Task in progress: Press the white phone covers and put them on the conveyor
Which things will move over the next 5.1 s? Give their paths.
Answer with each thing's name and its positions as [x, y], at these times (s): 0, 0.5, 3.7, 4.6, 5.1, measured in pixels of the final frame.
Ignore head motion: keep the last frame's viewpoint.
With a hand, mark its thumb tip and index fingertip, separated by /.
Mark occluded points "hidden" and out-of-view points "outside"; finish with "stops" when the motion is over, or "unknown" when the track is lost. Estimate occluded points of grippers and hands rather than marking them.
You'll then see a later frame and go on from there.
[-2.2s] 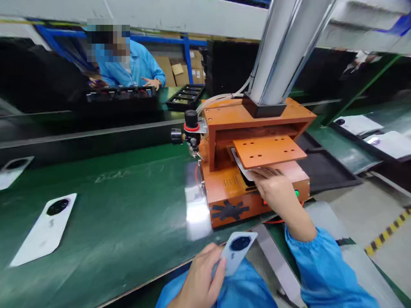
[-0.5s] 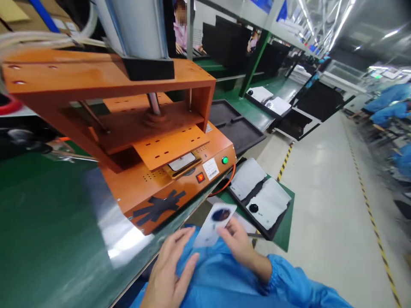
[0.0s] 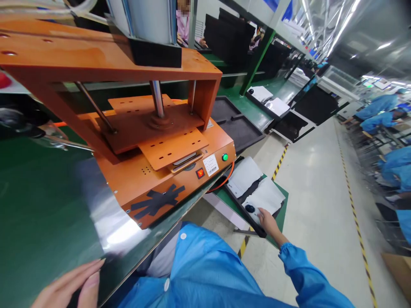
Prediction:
white phone cover: [256, 214] [258, 211] hidden [232, 216] hidden

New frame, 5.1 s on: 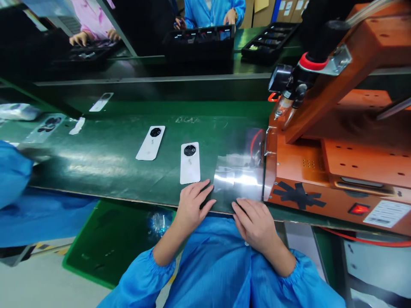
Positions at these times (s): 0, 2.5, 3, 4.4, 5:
white phone cover: [190, 163] [190, 163] [209, 182] stops
clear plastic film strip: [227, 178] [218, 183] hidden hidden hidden
left hand: [212, 200]/[215, 187] [227, 201]/[220, 173] [218, 219]/[212, 197] [214, 207]/[208, 189] [214, 206]/[207, 189]

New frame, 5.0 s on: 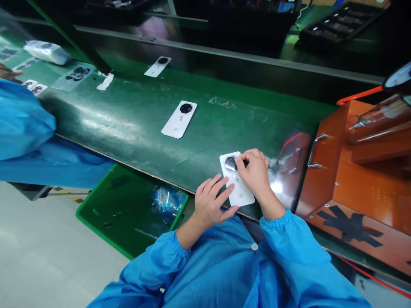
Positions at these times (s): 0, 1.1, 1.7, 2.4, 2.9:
white phone cover: [236, 179] [234, 178] [355, 243] outside outside
left hand: [238, 205]/[234, 186] [237, 206]/[233, 186] [244, 216]/[258, 214] outside outside
right hand: [238, 158]/[237, 163] [240, 162]/[242, 156] [353, 281]/[344, 255] outside outside

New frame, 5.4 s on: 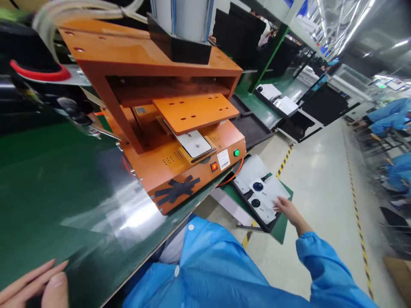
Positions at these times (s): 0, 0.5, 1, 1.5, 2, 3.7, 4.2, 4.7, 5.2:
white phone cover: [267, 192] [263, 212] [259, 204] stops
clear plastic film strip: [96, 224] [96, 224] [96, 224] [54, 247] [46, 246] [92, 215] stops
right hand: [271, 201]/[272, 201] [272, 218]/[275, 221] [215, 226]/[223, 227] [130, 262]/[121, 255] [65, 247]/[71, 246] unknown

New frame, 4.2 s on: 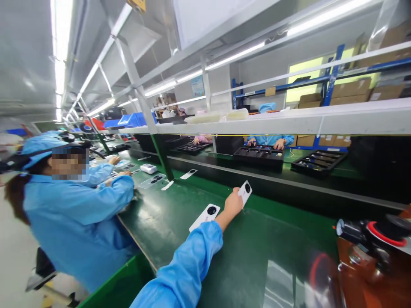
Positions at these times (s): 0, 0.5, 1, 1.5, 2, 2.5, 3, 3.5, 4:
white phone cover: [244, 193] outside outside outside outside outside outside outside hidden
left hand: [242, 197]/[240, 190] outside outside outside outside outside outside outside outside

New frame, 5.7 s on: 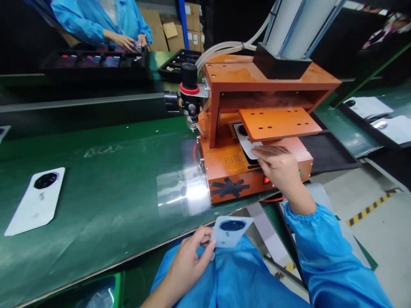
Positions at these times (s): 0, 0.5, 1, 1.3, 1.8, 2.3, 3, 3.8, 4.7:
white phone cover: [230, 232] [229, 227] [239, 229] [250, 224] [248, 212] [292, 236] [309, 258] [307, 258] [313, 258]
white phone cover: [249, 143] [249, 143] [250, 147] [255, 159] stops
left hand: [216, 242]/[218, 239] [218, 239]/[218, 246] [223, 236]/[225, 244] [231, 228]/[235, 227] [231, 221]/[229, 228] [250, 257]/[257, 233] [234, 264]/[239, 260] outside/[239, 306] [296, 247]/[306, 248]
right hand: [259, 156]/[251, 152] [262, 157]/[252, 151] [255, 161]/[252, 150] [304, 189]/[304, 176] [299, 194]/[298, 179] [293, 239]/[290, 232] [310, 261]/[316, 252] [311, 266]/[327, 262] [298, 263]/[302, 257]

